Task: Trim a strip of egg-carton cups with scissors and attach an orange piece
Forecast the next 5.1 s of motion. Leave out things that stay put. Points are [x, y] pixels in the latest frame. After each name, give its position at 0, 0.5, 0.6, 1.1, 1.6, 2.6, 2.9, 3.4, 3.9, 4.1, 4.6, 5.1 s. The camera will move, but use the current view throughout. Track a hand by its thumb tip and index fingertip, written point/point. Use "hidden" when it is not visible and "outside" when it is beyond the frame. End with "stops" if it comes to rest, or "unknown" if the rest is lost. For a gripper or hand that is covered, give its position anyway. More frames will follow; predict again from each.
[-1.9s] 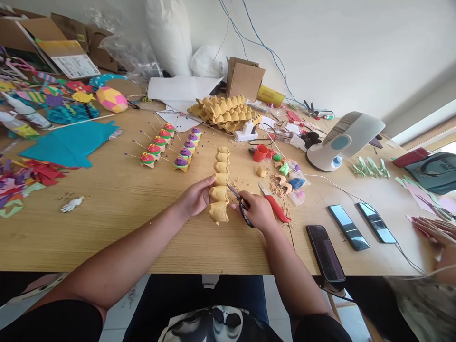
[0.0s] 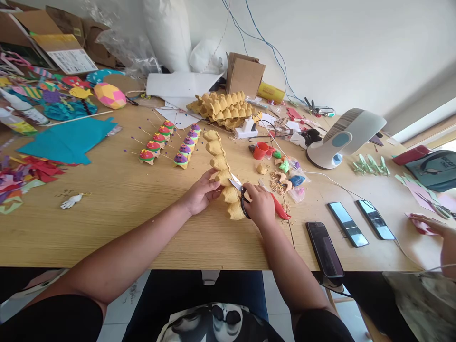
yellow egg-carton strip: [224, 175] [224, 174] [224, 175] [223, 174] [224, 176] [223, 179] [232, 185] [232, 187] [226, 179] [222, 175] stops
left hand: [220, 183]/[221, 170] [220, 181]/[221, 168] [220, 182]/[222, 169] [219, 182]/[220, 169] [220, 182]/[221, 169] [218, 179]/[225, 170] [227, 192]/[231, 175] [226, 192]/[231, 177] [224, 187]/[223, 171] [221, 183]/[218, 167] [223, 186]/[217, 165] [226, 191]/[218, 168]
right hand: [242, 195]/[241, 189] [243, 197]/[240, 190] [243, 197]/[240, 190] [244, 198]/[240, 191] [245, 199]/[241, 193] [235, 193]/[239, 192] [234, 194]/[239, 188] [237, 189]/[241, 194] [236, 191]/[241, 189] [231, 195]/[236, 193] [229, 198]/[235, 203] [227, 200]/[235, 206]

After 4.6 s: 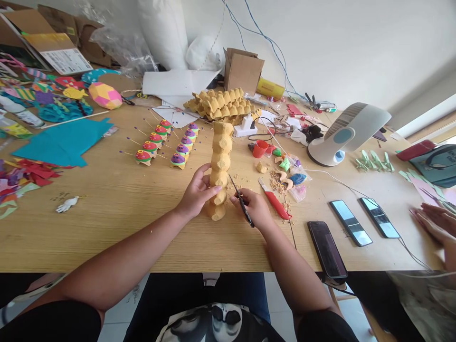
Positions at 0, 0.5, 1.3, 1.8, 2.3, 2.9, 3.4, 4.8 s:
yellow egg-carton strip: [220, 171] [221, 171] [220, 172] [218, 171] [221, 178] [224, 185] [228, 181] [216, 181]
black-handled scissors: [241, 199] [240, 202] [239, 202] [244, 195] [244, 196] [239, 190] [240, 190] [247, 193]
left hand: [222, 186]/[215, 165] [225, 192]/[216, 168] [226, 192]/[214, 170] [219, 184]/[212, 165] [218, 183]/[216, 168] [218, 185]/[224, 173] [223, 194]/[226, 173] [214, 178]/[220, 168]
right hand: [229, 198]/[235, 203] [226, 201]/[235, 206] [225, 199]/[238, 207] [233, 192]/[241, 201] [233, 193]/[238, 197] [235, 195]/[237, 185] [238, 196]/[238, 185] [237, 190]/[241, 192]

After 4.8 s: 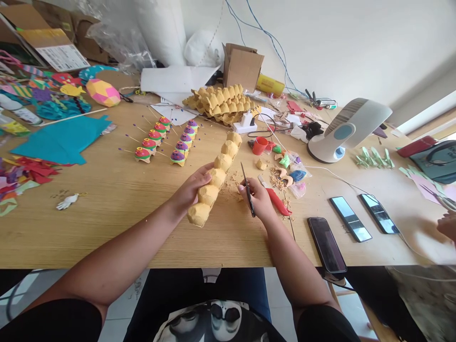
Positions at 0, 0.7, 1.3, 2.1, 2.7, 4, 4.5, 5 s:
yellow egg-carton strip: [216, 178] [225, 180] [226, 179] [221, 181] [219, 185] [216, 188] [212, 190] [193, 185]
left hand: [214, 174]/[220, 165] [226, 195]/[222, 171] [227, 197]/[221, 173] [218, 179]/[216, 179] [217, 178]/[213, 181] [214, 172]/[215, 179] [214, 175]/[215, 178] [208, 180]/[212, 171]
right hand: [237, 187]/[241, 189] [235, 185]/[239, 195] [234, 188]/[236, 195] [232, 191]/[238, 198] [231, 191]/[239, 201] [231, 191]/[236, 192] [232, 191]/[236, 185] [237, 190]/[241, 181]

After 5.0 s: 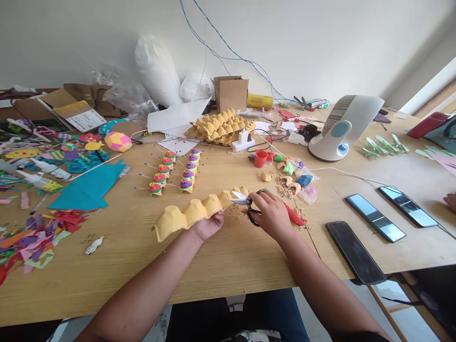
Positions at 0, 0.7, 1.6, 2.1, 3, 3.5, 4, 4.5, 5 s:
yellow egg-carton strip: [202, 210] [202, 212] [201, 213] [201, 209] [221, 213] [221, 212] [220, 210] [229, 204] [219, 191]
black-handled scissors: [247, 202] [244, 208] [241, 211] [243, 208] [250, 194] [252, 192] [247, 195] [249, 195] [240, 205]
left hand: [215, 202]/[218, 193] [217, 197]/[226, 197] [217, 197]/[224, 199] [222, 203]/[222, 203] [220, 195]/[220, 197] unknown
right hand: [245, 207]/[248, 198] [255, 198]/[250, 200] [254, 195]/[254, 201] [253, 197]/[253, 202] [230, 208]/[243, 196] [239, 201]/[245, 192] [235, 202]/[242, 195] [234, 207]/[240, 196] [237, 212]/[236, 203]

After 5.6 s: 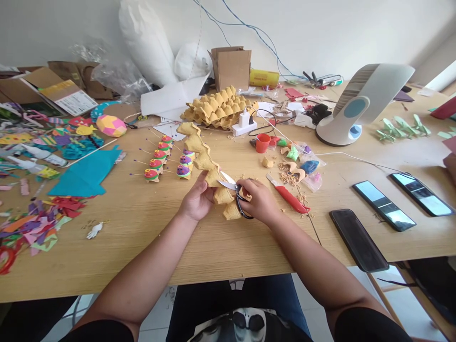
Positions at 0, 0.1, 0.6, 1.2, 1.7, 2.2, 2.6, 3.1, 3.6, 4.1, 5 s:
yellow egg-carton strip: [210, 170] [210, 170] [211, 170] [226, 178] [235, 195] [226, 198] [227, 195] [221, 198] [219, 194] [218, 197] [222, 198]
black-handled scissors: [236, 189] [236, 189] [236, 188] [250, 181] [252, 180] [247, 183] [246, 187] [243, 186] [241, 186] stops
left hand: [208, 180]/[214, 167] [208, 181]/[215, 167] [209, 182]/[213, 169] [221, 187]/[222, 174] [227, 191]/[232, 185] [222, 184]/[227, 182] [220, 182]/[226, 181] [217, 181]/[222, 179] [213, 176]/[219, 177] [212, 176]/[219, 180] [216, 180]/[221, 181]
right hand: [235, 197]/[234, 187] [234, 196]/[233, 187] [234, 194]/[235, 186] [237, 186]/[241, 184] [237, 187]/[244, 180] [233, 191]/[240, 184] [233, 192]/[239, 183] [235, 192]/[239, 181] [234, 192]/[237, 181] [232, 194]/[235, 184] [238, 192]/[236, 182]

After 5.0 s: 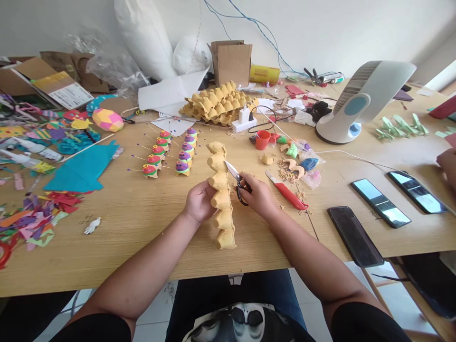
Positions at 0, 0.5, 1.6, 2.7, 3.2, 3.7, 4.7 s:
left hand: [215, 176]/[221, 178] [220, 179]/[226, 179] [225, 181]/[229, 184] [225, 179]/[227, 183] [216, 174]/[225, 178] [218, 178]/[220, 173] [224, 184]/[220, 174]
right hand: [237, 189]/[236, 178] [234, 183]/[239, 184] [232, 183]/[242, 192] [232, 183]/[243, 190] [232, 183]/[238, 189] stops

